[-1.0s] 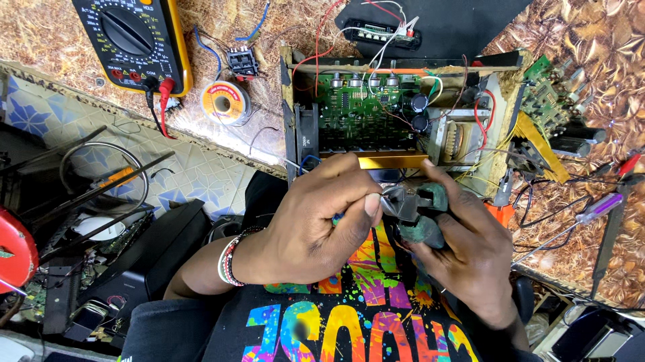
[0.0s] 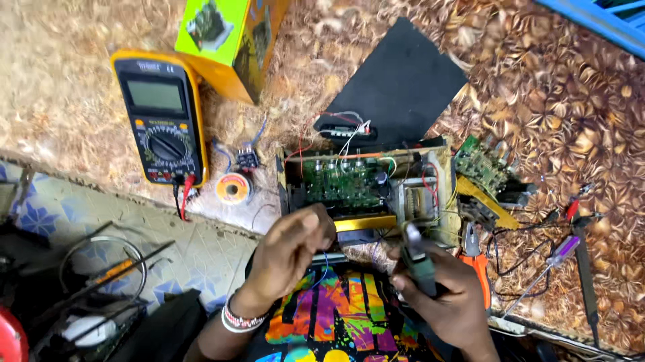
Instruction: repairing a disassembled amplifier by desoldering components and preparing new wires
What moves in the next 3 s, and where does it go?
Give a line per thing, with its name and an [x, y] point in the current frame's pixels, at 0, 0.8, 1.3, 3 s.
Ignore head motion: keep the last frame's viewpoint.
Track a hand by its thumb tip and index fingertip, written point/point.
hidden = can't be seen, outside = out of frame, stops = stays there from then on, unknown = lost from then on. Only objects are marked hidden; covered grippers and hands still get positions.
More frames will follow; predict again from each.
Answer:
green-handled pliers: [419, 259] [617, 258] [558, 300] [497, 293]
solder spool with orange label: [234, 189] [234, 189] hidden [197, 283]
thin amplifier lead wire: [324, 263] [310, 263] [310, 276] [310, 276]
left hand: [313, 218]/[321, 241] [310, 244]/[327, 255] [316, 251]/[315, 239] [225, 267]/[194, 263]
right hand: [397, 275]/[395, 271] [582, 251]/[583, 254] [536, 303]/[544, 330] [469, 347]/[421, 334]

